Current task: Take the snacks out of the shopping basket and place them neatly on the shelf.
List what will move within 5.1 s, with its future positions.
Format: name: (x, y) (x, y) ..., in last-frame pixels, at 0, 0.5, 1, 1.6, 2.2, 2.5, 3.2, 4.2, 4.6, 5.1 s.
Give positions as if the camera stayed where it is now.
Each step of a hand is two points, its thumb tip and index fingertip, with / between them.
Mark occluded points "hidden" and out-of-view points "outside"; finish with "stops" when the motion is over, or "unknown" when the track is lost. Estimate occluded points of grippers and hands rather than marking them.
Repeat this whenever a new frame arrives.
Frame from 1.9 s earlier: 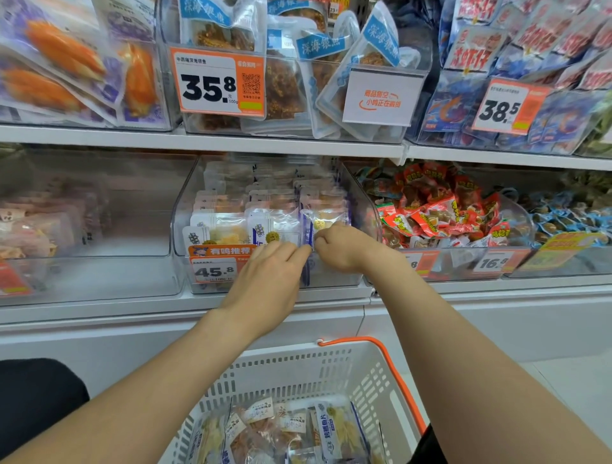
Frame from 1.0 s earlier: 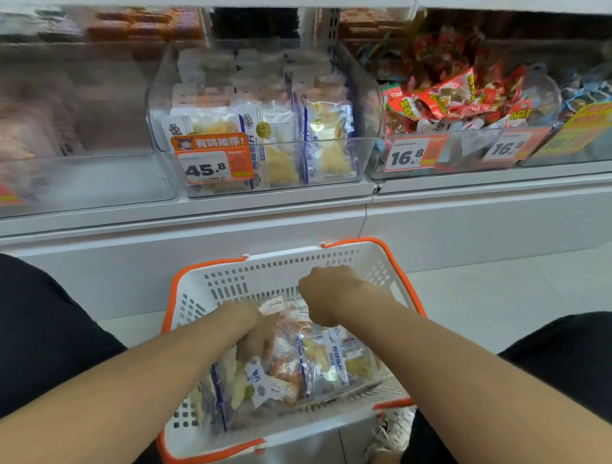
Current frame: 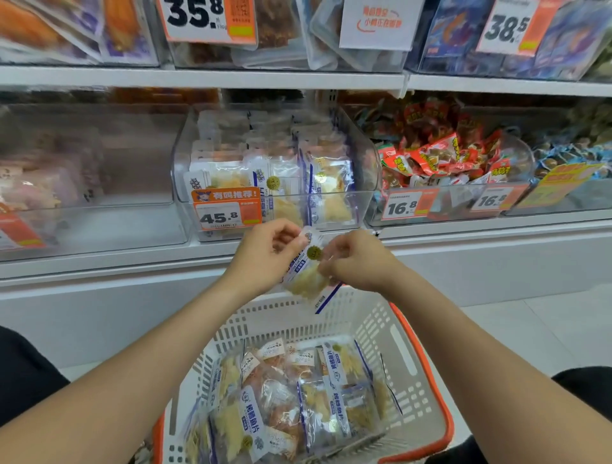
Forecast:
white and blue fish fillet packet: (312, 272) (346, 132) (327, 173) (320, 171) (323, 174) (335, 192) stops
white and blue fish fillet packet: (323, 412) (323, 412) (323, 412) (323, 412) (323, 412) (323, 412) (323, 412) (342, 340) (328, 233) (350, 159)
left hand: (304, 240)/(304, 240) (289, 196)/(296, 170) (298, 185)/(285, 153) (275, 188)/(277, 155) (274, 184)/(281, 149) (302, 176)/(306, 155) (315, 372)/(309, 373) (316, 298)/(327, 299) (290, 222)/(295, 220) (297, 191)/(291, 183)
right hand: (325, 269)/(325, 268) (375, 143)/(370, 133) (347, 176)/(327, 164) (329, 180)/(325, 161) (333, 178)/(331, 139) (344, 182)/(338, 169) (365, 325)/(366, 324) (363, 293)/(361, 290) (356, 228)/(359, 242) (366, 157)/(390, 136)

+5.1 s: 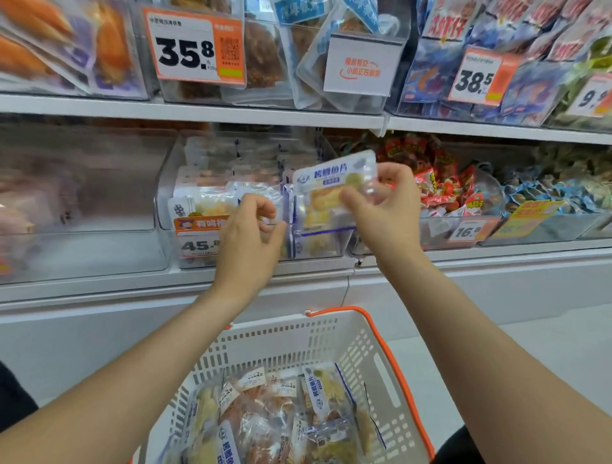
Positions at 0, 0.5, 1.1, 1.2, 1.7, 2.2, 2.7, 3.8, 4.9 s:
white and blue fish fillet packet: (332, 194) (315, 197) (309, 211) (309, 210) (311, 217) (311, 217) (311, 217) (311, 217) hidden
white and blue fish fillet packet: (327, 390) (327, 390) (327, 390) (327, 390) (327, 390) (327, 390) (326, 390) (307, 319) (314, 218)
left hand: (281, 223)/(274, 215) (242, 249)/(262, 229) (251, 249)/(269, 224) (252, 248)/(269, 225) (300, 284)/(296, 286) (315, 394)/(318, 391) (310, 410)/(324, 400) (266, 320)/(281, 319) (258, 251)/(277, 221)
right hand: (348, 193)/(370, 174) (334, 191)/(317, 171) (315, 209)/(313, 195) (322, 204)/(315, 186) (327, 231)/(325, 222) (354, 334)/(349, 336) (349, 324)/(348, 326) (314, 319)/(321, 311) (326, 204)/(315, 176)

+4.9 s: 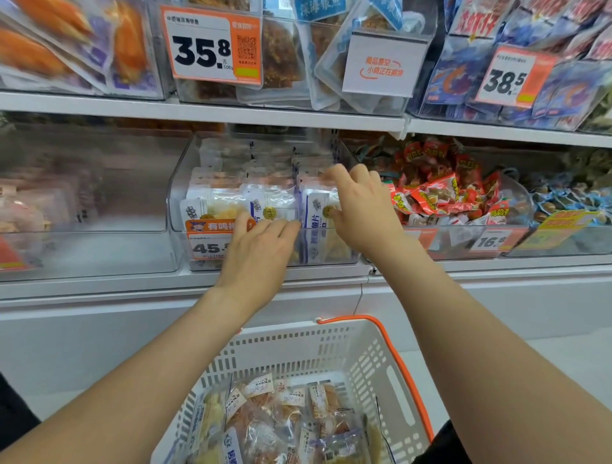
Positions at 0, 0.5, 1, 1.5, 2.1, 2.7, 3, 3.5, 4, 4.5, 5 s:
white and blue fish fillet packet: (343, 448) (343, 448) (343, 448) (337, 456) outside (324, 343) (318, 337) (313, 236) (283, 187) (283, 200) (273, 218)
left hand: (269, 255)/(290, 226) (276, 250)/(278, 235) (278, 290)/(281, 288) (283, 455)/outside (286, 436)/(310, 416) (300, 336)/(301, 333) (270, 342)/(307, 337) (271, 247)/(283, 231) (256, 188)/(241, 157) (248, 199)/(240, 212) (225, 204)/(231, 194)
right hand: (341, 210)/(331, 180) (304, 223)/(320, 246) (312, 275)/(324, 275) outside (339, 441)/(329, 444) (344, 331)/(333, 347) (336, 333)/(345, 317) (331, 223)/(354, 189) (299, 210)/(299, 195) (299, 209)/(308, 187) (287, 211)/(281, 211)

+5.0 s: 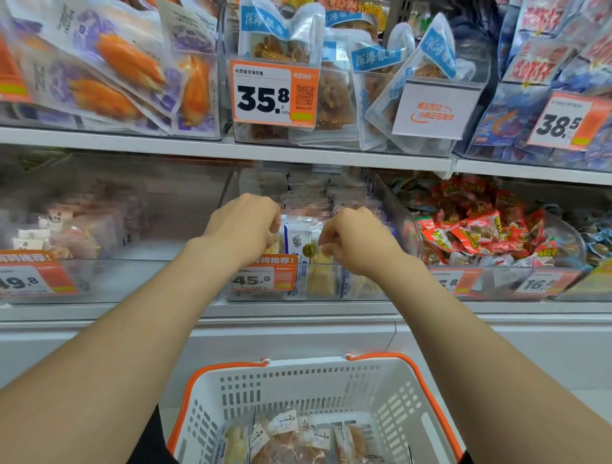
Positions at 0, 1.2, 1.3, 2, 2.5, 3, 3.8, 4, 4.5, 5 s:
white and blue fish fillet packet: outside outside outside outside (371, 313) (376, 253) (366, 255) (365, 253) (365, 250) (367, 263)
left hand: (267, 237)/(273, 228) outside outside (310, 437)/(308, 435) (342, 273)/(340, 268) (339, 270)/(337, 253) (332, 253)/(328, 231) (304, 246)/(322, 220) (304, 246)/(321, 216) (334, 250)/(336, 244)
right hand: (327, 245)/(321, 245) (325, 463)/(317, 463) outside (338, 453)/(356, 427) (353, 304)/(371, 295) (376, 244)/(390, 242) (364, 255)/(355, 213) (365, 254)/(353, 216) (367, 260)/(361, 213) (396, 257)/(383, 234)

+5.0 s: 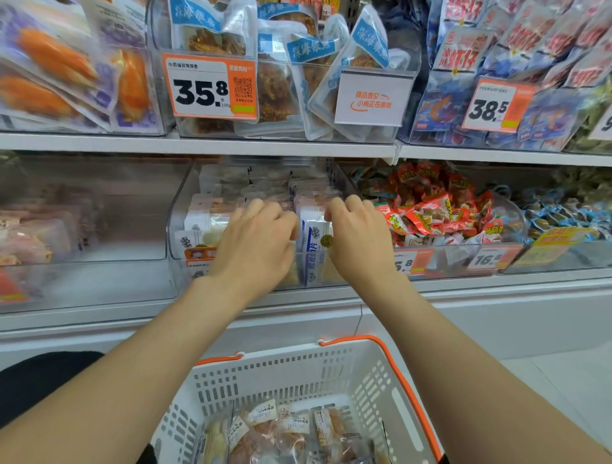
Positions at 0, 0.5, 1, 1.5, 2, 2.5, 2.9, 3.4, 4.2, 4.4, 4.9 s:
clear packet of brown snack: hidden (254, 432) (254, 432) (241, 441) (193, 414) (88, 285) (77, 195) (142, 210) (142, 200) (137, 199) (143, 201)
left hand: (288, 240)/(290, 234) (263, 391)/(255, 399) outside (187, 457)/(209, 456) (172, 377)/(188, 370) (31, 265)/(57, 245) (48, 237)/(41, 252) (63, 249)/(53, 266) (67, 245)/(72, 259) (64, 245)/(65, 259) (41, 261)/(47, 236)
right hand: (352, 242)/(338, 222) (316, 373)/(308, 357) outside/(279, 452) outside (216, 394)/(218, 388) (82, 270)/(88, 259) (85, 186)/(89, 188) (142, 193)/(154, 181) (146, 191)/(163, 166) (139, 189)/(156, 164) (68, 240)/(51, 229)

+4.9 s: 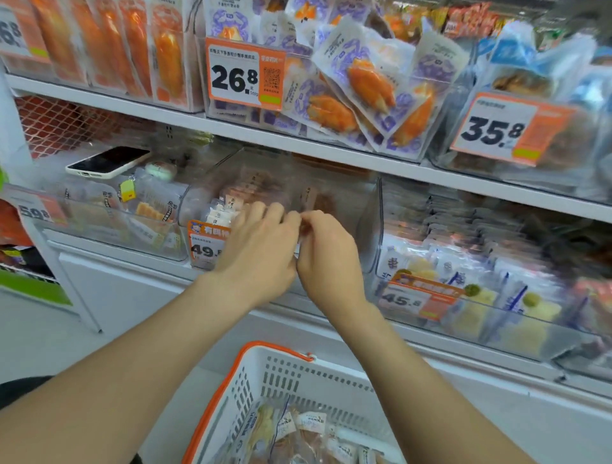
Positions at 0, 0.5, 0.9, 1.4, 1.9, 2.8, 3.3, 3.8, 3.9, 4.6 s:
white and blue fish fillet packet: outside outside outside outside (375, 369) (421, 257) (405, 256) stops
left hand: (288, 251)/(292, 230) (322, 432)/(320, 431) (314, 447)/(311, 460) outside/(329, 440) (365, 384)/(348, 378) (379, 313)/(388, 273) (372, 330)/(372, 329) (314, 445)/(306, 442) (305, 443)/(308, 449) outside/(312, 463)
right hand: (308, 238)/(297, 225) (361, 435)/(344, 427) outside (357, 445)/(349, 441) (397, 340)/(413, 379) (446, 258)/(444, 241) (436, 306)/(433, 279) outside outside outside

